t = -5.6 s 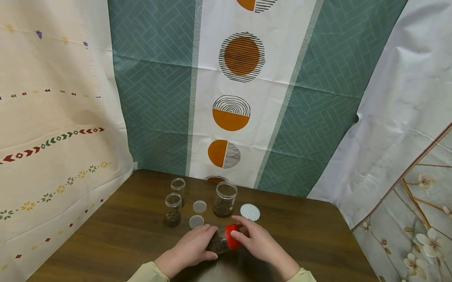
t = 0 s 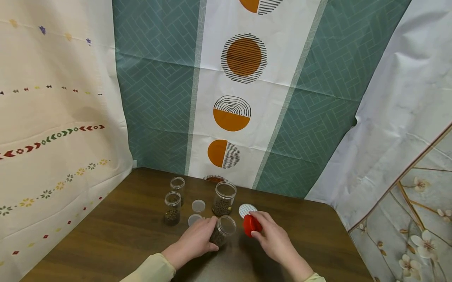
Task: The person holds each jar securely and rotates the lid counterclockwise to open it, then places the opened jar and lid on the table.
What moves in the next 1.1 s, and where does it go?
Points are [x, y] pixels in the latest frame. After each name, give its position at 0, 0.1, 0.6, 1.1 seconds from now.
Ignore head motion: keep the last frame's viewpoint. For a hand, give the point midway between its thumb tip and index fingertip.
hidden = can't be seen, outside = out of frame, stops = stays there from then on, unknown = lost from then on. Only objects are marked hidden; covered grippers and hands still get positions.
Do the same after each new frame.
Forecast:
clear jar with dark contents: [222, 233] [223, 231] [224, 226] [225, 224]

